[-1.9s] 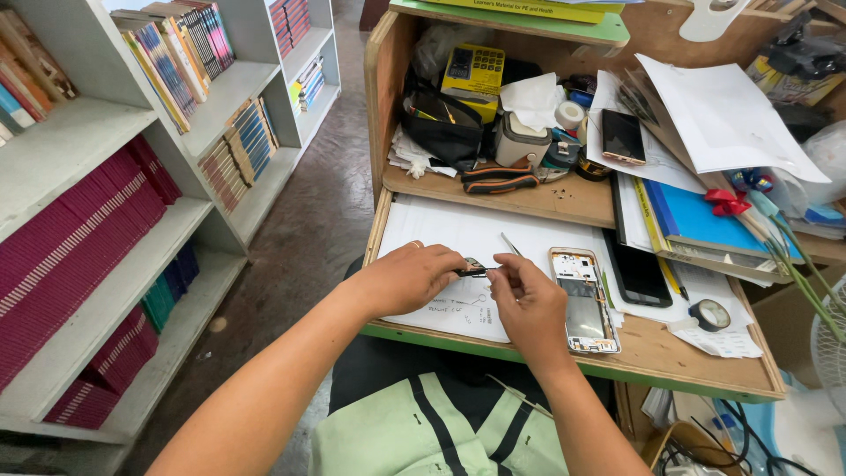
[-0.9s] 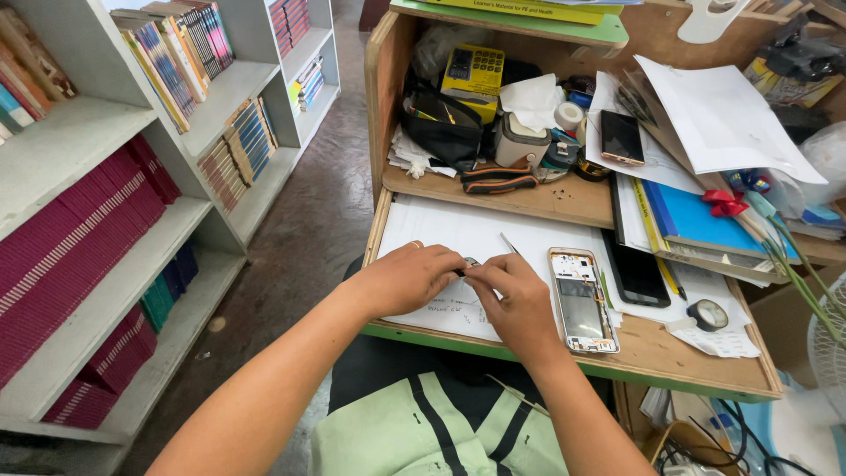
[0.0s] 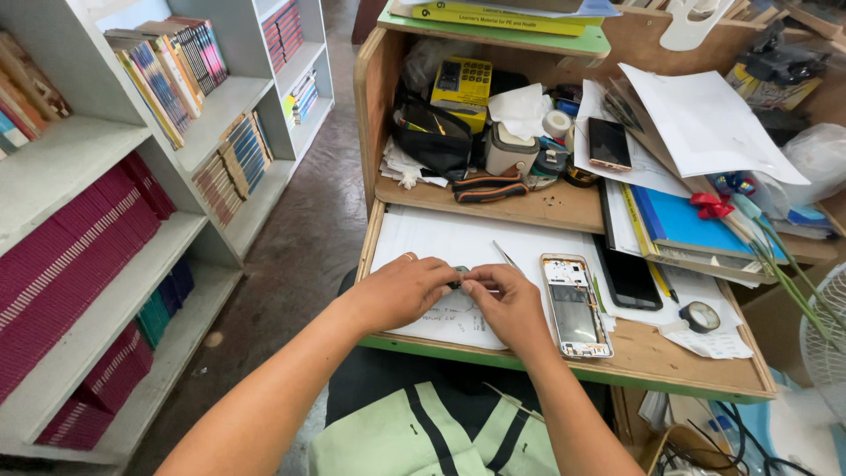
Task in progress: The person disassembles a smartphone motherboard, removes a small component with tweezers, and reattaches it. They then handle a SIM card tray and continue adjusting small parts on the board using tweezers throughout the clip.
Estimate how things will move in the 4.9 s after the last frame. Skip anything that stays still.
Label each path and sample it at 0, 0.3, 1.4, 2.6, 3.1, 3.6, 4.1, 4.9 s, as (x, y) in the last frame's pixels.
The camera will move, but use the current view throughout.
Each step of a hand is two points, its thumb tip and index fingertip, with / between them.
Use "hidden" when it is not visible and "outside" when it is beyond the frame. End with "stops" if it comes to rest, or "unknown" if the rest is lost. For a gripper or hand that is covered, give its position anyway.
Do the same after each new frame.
right hand: (468, 284)/(467, 276) (469, 284)/(468, 275) (472, 281)/(467, 283) (479, 305)/(476, 299) (475, 306)/(477, 301) (473, 312)/(478, 309) (487, 305)/(492, 304) (478, 289)/(469, 282)

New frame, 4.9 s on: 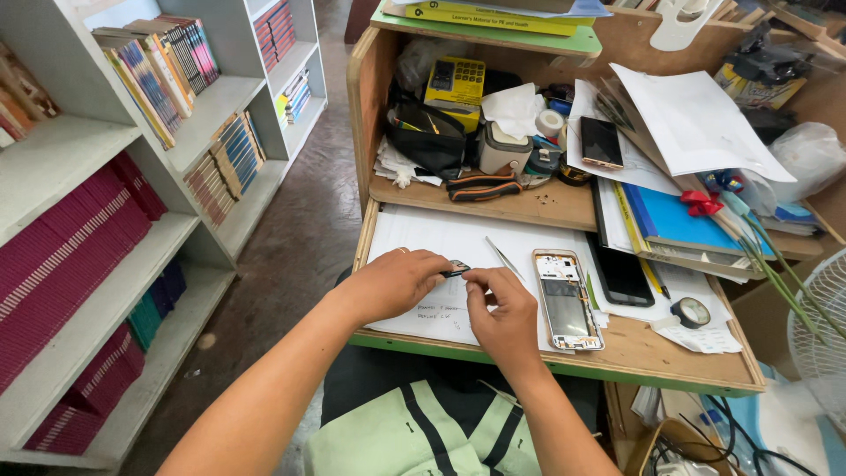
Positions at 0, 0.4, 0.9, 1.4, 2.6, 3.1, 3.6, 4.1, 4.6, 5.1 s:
opened black smartphone with exposed board and battery: (451, 270) (452, 269) (453, 268) (453, 269) (418, 288) (420, 288) (418, 287) (418, 287) (418, 288) (428, 281)
left hand: (440, 276)/(452, 270) (438, 278)/(452, 270) (440, 277)/(452, 273) (446, 280)/(453, 274) (451, 303)/(447, 285) (452, 301)/(447, 286) (450, 303)/(446, 287) (449, 301)/(445, 286) (447, 302)/(444, 288) (449, 294)/(444, 274)
right hand: (473, 285)/(463, 279) (464, 279)/(464, 279) (461, 278)/(461, 279) (459, 282)/(455, 283) (468, 303)/(470, 306) stops

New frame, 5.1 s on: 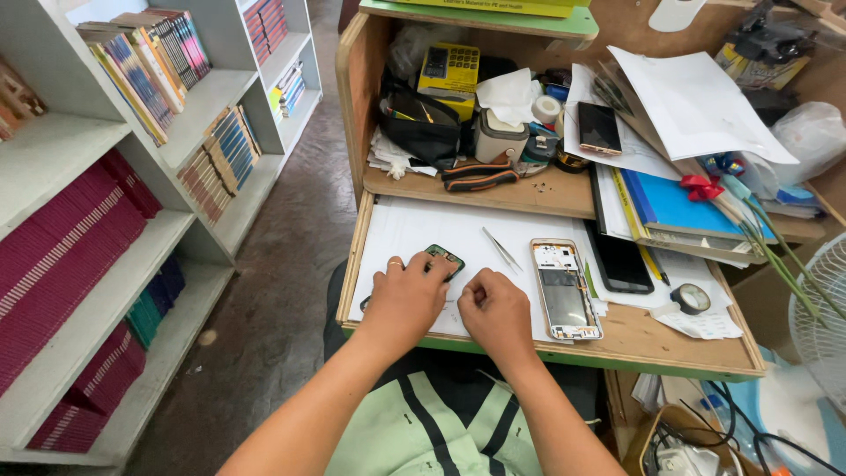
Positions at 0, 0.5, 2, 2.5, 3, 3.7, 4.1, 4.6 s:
opened black smartphone with exposed board and battery: (423, 272) (427, 273) (437, 409) stops
black SIM card tray: hidden hidden (461, 345) (467, 346) (473, 350) (474, 350) (473, 355) (482, 352)
left hand: (445, 285)/(440, 265) (443, 284)/(445, 268) (430, 336)/(436, 336) (440, 340)/(446, 338) (450, 348)/(454, 342) (444, 345)/(449, 339) (447, 346)/(451, 347) (441, 344)/(444, 344)
right hand: (466, 296)/(469, 299) (473, 274)/(470, 270) (462, 351)/(456, 336) (470, 351)/(464, 337) (478, 360)/(470, 343) (490, 354)/(467, 339) (482, 362)/(474, 351) (505, 351)/(477, 341)

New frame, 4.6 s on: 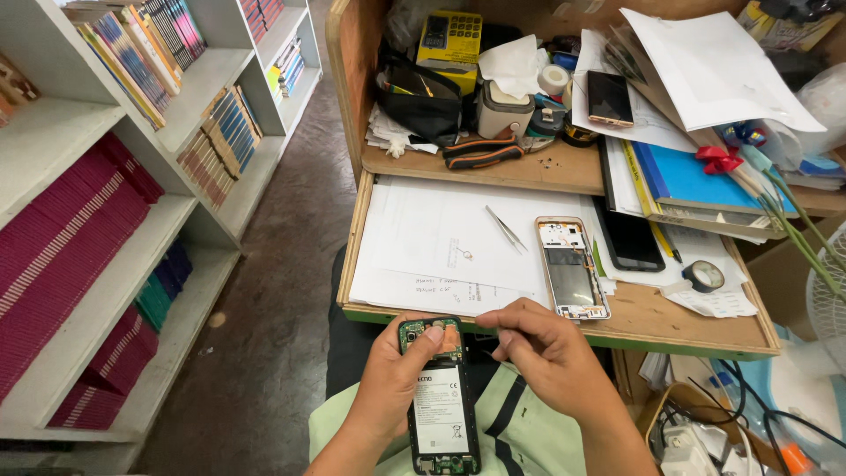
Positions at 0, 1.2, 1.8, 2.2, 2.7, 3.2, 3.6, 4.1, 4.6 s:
opened black smartphone with exposed board and battery: (439, 398) (440, 400) (439, 395) (436, 396) (426, 400) (425, 398) (435, 375) (440, 391) (436, 390)
black SIM card tray: (481, 336) (474, 341) (481, 337) (472, 341) (462, 344) (459, 347) (480, 320) stops
left hand: (439, 328)/(443, 328) (441, 329)/(445, 318) (441, 335)/(441, 313) (435, 334)/(444, 318) (428, 336)/(430, 338) (432, 336)/(443, 324) (433, 312)/(431, 296) (445, 327)/(444, 302) (438, 326)/(438, 301)
right hand: (505, 335)/(476, 325) (489, 342)/(470, 329) (501, 335)/(485, 322) (487, 344)/(479, 328) (479, 349)/(474, 337) (474, 354)/(467, 335) (494, 331)/(492, 307) stops

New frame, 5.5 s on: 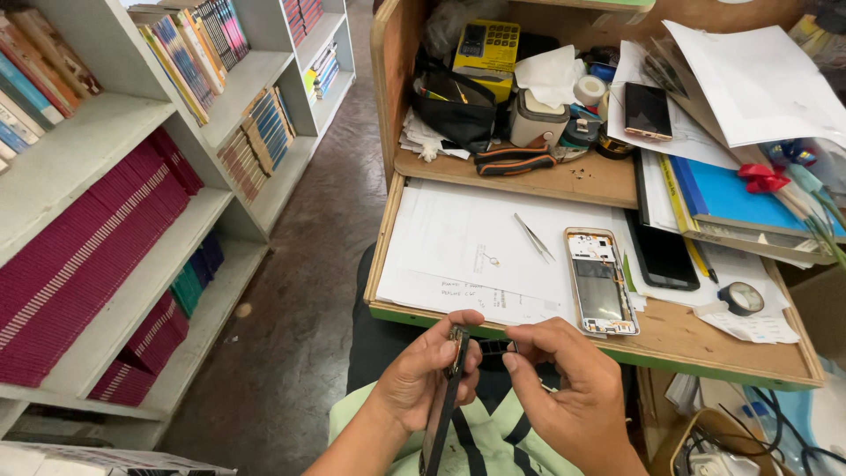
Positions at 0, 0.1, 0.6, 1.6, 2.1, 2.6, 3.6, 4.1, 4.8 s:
opened black smartphone with exposed board and battery: (444, 402) (444, 403) (438, 402) (439, 400) (443, 398) (452, 395) (456, 389) stops
black SIM card tray: (496, 348) (495, 348) (492, 351) (474, 360) (476, 357) (476, 344) (477, 336) stops
left hand: (456, 347)/(477, 321) (457, 348)/(478, 322) (449, 352)/(463, 322) (449, 345)/(459, 320) (456, 345)/(455, 319) (462, 335)/(453, 313) (461, 333)/(444, 315) (455, 326)/(439, 310) (456, 327)/(439, 309)
right hand: (511, 353)/(509, 334) (511, 354)/(508, 336) (506, 355)/(504, 338) (486, 368)/(486, 348) (487, 366)/(487, 353) (483, 353)/(483, 342) (484, 345)/(480, 333) (494, 343)/(478, 330) (495, 344)/(479, 330)

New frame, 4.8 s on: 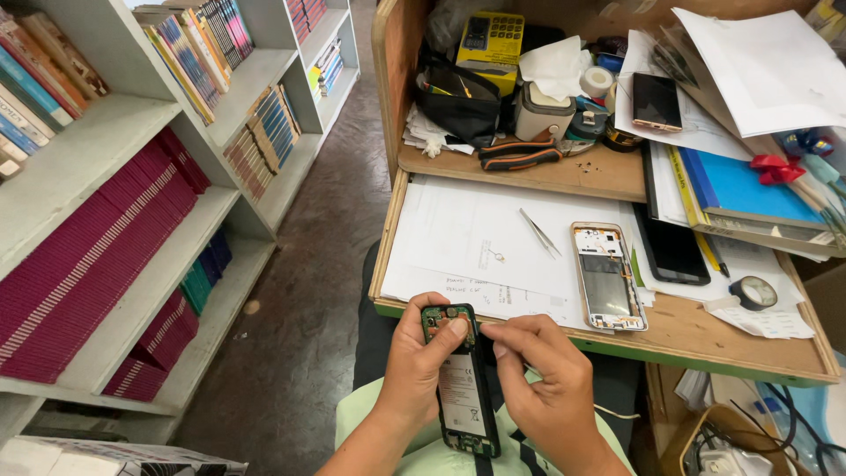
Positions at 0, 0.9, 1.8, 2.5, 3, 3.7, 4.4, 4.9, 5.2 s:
opened black smartphone with exposed board and battery: (460, 379) (461, 379) (456, 375) (454, 369) (450, 353) (449, 351) (453, 355) stops
small metal SIM ejector pin: (494, 253) (494, 253) hidden hidden hidden (512, 253) (510, 298) (495, 317) (494, 321)
left hand: (462, 324)/(445, 306) (461, 320)/(449, 307) (456, 322)/(448, 307) (455, 320)/(446, 306) (443, 315)/(440, 301) (447, 315)/(443, 302) (456, 315)/(449, 304) stops
right hand: (501, 341)/(485, 327) (536, 286)/(528, 277) (509, 265)/(496, 260) (508, 257)/(498, 250) (499, 251)/(501, 250) (515, 254)/(510, 249) (513, 304)/(511, 305) (500, 328)/(492, 320) (500, 327)/(500, 327)

